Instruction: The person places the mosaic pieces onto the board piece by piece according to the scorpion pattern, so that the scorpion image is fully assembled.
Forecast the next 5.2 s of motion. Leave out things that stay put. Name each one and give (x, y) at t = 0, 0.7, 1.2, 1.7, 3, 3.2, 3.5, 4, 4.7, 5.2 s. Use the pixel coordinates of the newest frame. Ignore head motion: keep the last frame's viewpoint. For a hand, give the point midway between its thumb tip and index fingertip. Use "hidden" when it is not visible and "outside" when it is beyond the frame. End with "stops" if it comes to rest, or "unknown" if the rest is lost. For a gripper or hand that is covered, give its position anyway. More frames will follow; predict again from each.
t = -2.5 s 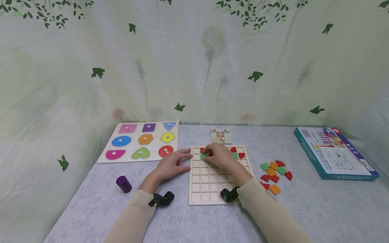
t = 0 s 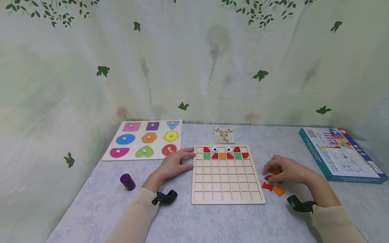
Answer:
red quarter-circle tile: (268, 178) (268, 177) (269, 174) (265, 171) (237, 154) (231, 154) (224, 154) (213, 154) (203, 152) (201, 154)
right hand: (258, 178) (260, 179) (260, 176) (256, 172) (228, 153) (223, 152) (216, 153) (205, 154) (196, 152) (194, 154)

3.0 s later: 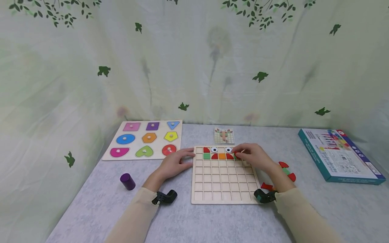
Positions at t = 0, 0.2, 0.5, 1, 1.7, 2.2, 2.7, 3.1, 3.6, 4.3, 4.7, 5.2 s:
red quarter-circle tile: (236, 155) (230, 155) (224, 154) (213, 154) (203, 153) (201, 154) stops
right hand: (228, 154) (223, 153) (216, 153) (205, 155) (196, 153) (194, 154) (194, 155) (194, 156) (194, 155) (207, 160) (220, 160) (236, 155)

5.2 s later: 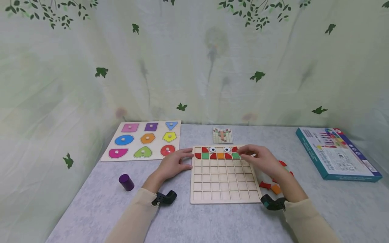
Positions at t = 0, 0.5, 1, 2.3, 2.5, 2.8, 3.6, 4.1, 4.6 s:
green square tile: (266, 166) (266, 166) (266, 166) (264, 162) (260, 160) (252, 158) (229, 156) (218, 159) (213, 162)
right hand: (234, 155) (250, 154) (255, 163) (254, 162) (251, 160) (244, 158) (222, 157) (211, 160) (207, 163)

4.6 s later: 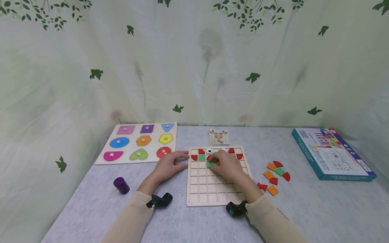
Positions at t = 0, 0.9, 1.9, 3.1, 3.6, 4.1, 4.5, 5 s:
orange square tile: (272, 166) (272, 166) (272, 166) (272, 166) (271, 166) (266, 164) (264, 161) (258, 156)
right hand: (203, 165) (204, 165) (224, 160) (259, 162) (264, 165) (261, 164) (259, 161) (253, 157)

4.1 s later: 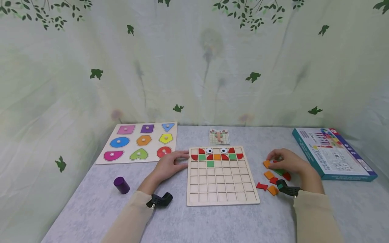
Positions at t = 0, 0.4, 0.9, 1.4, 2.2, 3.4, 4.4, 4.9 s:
orange square tile: (267, 163) (265, 161) (258, 156) (249, 155) (233, 155) (219, 163) stops
right hand: (261, 164) (259, 161) (254, 156) (243, 152) (229, 155) (214, 164) (215, 163) (218, 164)

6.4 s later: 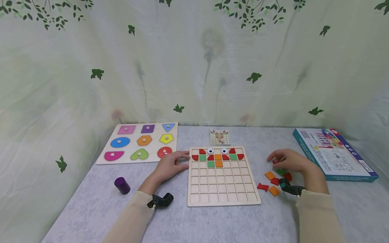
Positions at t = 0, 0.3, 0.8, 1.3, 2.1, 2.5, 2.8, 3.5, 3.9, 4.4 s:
green square tile: (281, 171) (281, 171) (280, 171) (274, 167) (259, 159) (250, 157) (244, 155) (229, 162) stops
red quarter-circle tile: (277, 164) (277, 164) (276, 163) hidden hidden hidden hidden (258, 153) stops
red quarter-circle tile: (288, 177) (288, 177) (288, 177) (280, 174) (264, 167) (264, 168) (264, 168) hidden hidden hidden
right hand: (264, 165) (270, 167) (272, 170) (267, 167) (252, 158) (245, 155) (238, 153) (224, 161) stops

